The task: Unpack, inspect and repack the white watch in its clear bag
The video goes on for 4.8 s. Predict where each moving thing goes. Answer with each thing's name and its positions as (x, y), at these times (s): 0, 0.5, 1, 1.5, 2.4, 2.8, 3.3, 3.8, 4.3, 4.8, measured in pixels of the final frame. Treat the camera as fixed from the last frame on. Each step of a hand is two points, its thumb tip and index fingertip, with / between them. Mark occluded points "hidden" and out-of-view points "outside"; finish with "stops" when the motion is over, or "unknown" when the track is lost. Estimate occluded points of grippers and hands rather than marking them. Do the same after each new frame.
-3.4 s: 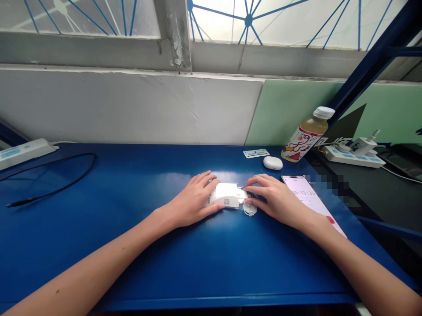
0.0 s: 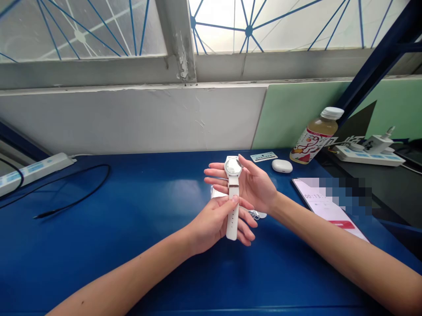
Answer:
white wristwatch: (233, 172) (234, 170) (235, 169) (237, 166) (236, 169) (238, 167) (242, 162) (237, 180) (239, 179) (249, 198)
left hand: (243, 194)/(252, 210) (244, 196)/(256, 209) (240, 192)/(256, 205) (239, 189)/(251, 201) (251, 206)/(260, 207) (251, 204)/(259, 205) (241, 187)/(245, 183) (247, 196)/(248, 214) (245, 193)/(253, 200) (240, 207)/(248, 197)
right hand: (235, 157)/(211, 165) (234, 157)/(215, 166) (240, 152)/(215, 167) (240, 152)/(220, 158) (230, 176)/(215, 168) (234, 172)/(217, 161) (241, 145)/(240, 151) (230, 160)/(217, 167) (229, 164)/(218, 160) (257, 207)/(249, 196)

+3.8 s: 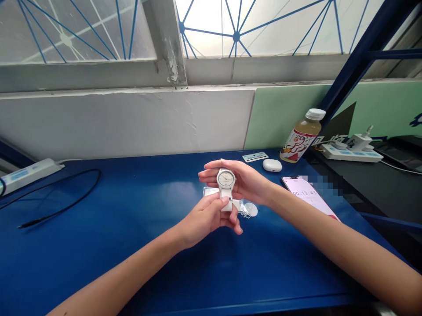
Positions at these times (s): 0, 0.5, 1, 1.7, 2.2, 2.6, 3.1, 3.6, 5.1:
white wristwatch: (226, 181) (228, 179) (238, 198) (255, 194) (248, 193) (246, 194) (247, 194) (241, 197) hidden
left hand: (235, 196)/(237, 213) (234, 193)/(243, 199) (230, 207)/(238, 196) (226, 211)/(229, 187) (223, 206)/(228, 186) (226, 207)/(230, 188) (227, 208)/(229, 189) (228, 211)/(232, 192) (226, 211)/(234, 194)
right hand: (219, 162)/(207, 168) (218, 165)/(207, 162) (245, 205)/(237, 196) (263, 197)/(256, 193) (260, 197)/(248, 191) (253, 202)/(242, 194) (257, 202)/(247, 191) (254, 202)/(242, 192) (254, 198)/(243, 190)

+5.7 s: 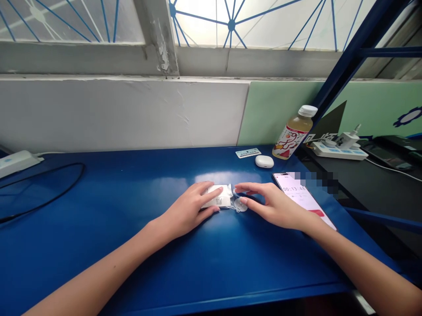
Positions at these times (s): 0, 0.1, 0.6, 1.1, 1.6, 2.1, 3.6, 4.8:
right hand: (241, 199)/(233, 191) (241, 204)/(231, 194) (240, 209)/(228, 194) (238, 211)/(226, 192) (239, 212)/(226, 193) (239, 211)/(227, 192) (236, 210)/(225, 196) (241, 188)/(235, 183)

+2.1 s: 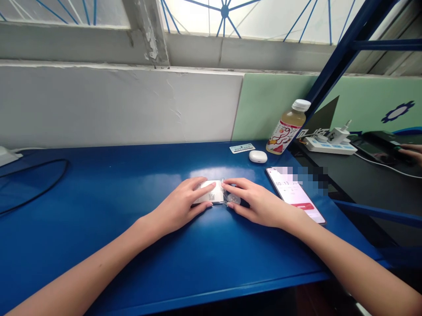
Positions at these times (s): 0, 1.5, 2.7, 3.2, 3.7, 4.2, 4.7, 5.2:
clear plastic bag with white card: (212, 192) (213, 191) (216, 195) (219, 202) (219, 201) (218, 197) (222, 192) (221, 194)
left hand: (209, 202)/(218, 185) (210, 203)/(219, 185) (202, 189)/(224, 191) (215, 198)/(211, 185) (199, 184)/(202, 174) (201, 192)/(206, 194) (209, 197)/(209, 172) (214, 216)/(214, 176)
right hand: (232, 205)/(220, 187) (229, 204)/(218, 190) (233, 182)/(228, 177) (229, 181)/(225, 177) (234, 184)/(228, 181) (225, 213)/(221, 180) (233, 211)/(229, 170) (232, 215)/(228, 172)

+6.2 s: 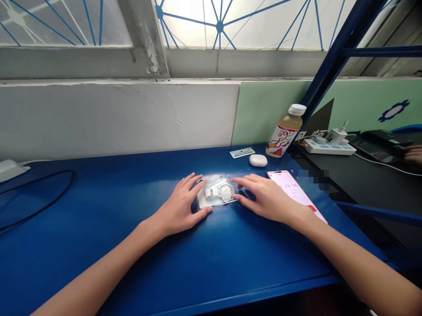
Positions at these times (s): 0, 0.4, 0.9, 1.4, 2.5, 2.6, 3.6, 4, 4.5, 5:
right hand: (237, 196)/(231, 183) (236, 206)/(229, 180) (237, 206)/(229, 179) (237, 215)/(228, 180) (235, 203)/(228, 178) (236, 208)/(228, 179) (229, 192)/(223, 185) (235, 195)/(221, 183) (235, 193)/(219, 185) (239, 191)/(234, 196)

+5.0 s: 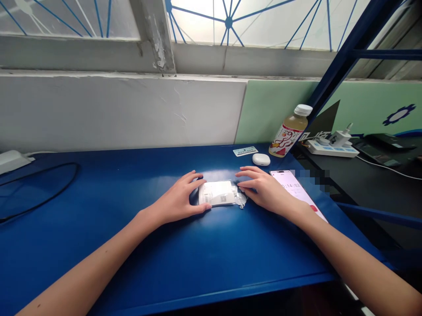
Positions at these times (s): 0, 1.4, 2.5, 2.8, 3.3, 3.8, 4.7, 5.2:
white wristwatch: hidden (242, 188) (254, 164) (260, 148) (241, 175) (224, 144) (218, 160) (220, 163)
left hand: (211, 208)/(207, 183) (210, 206)/(208, 182) (208, 203)/(206, 187) (209, 202)/(207, 178) (213, 195)/(214, 166) (230, 180)/(238, 188) (227, 181)/(240, 194) (228, 179)/(235, 187)
right hand: (242, 188)/(236, 193) (242, 196)/(236, 184) (263, 163)/(254, 159) (273, 153)/(264, 146) (246, 180)/(247, 173) (206, 138)/(221, 152) (219, 143)/(195, 153) (218, 139)/(216, 151)

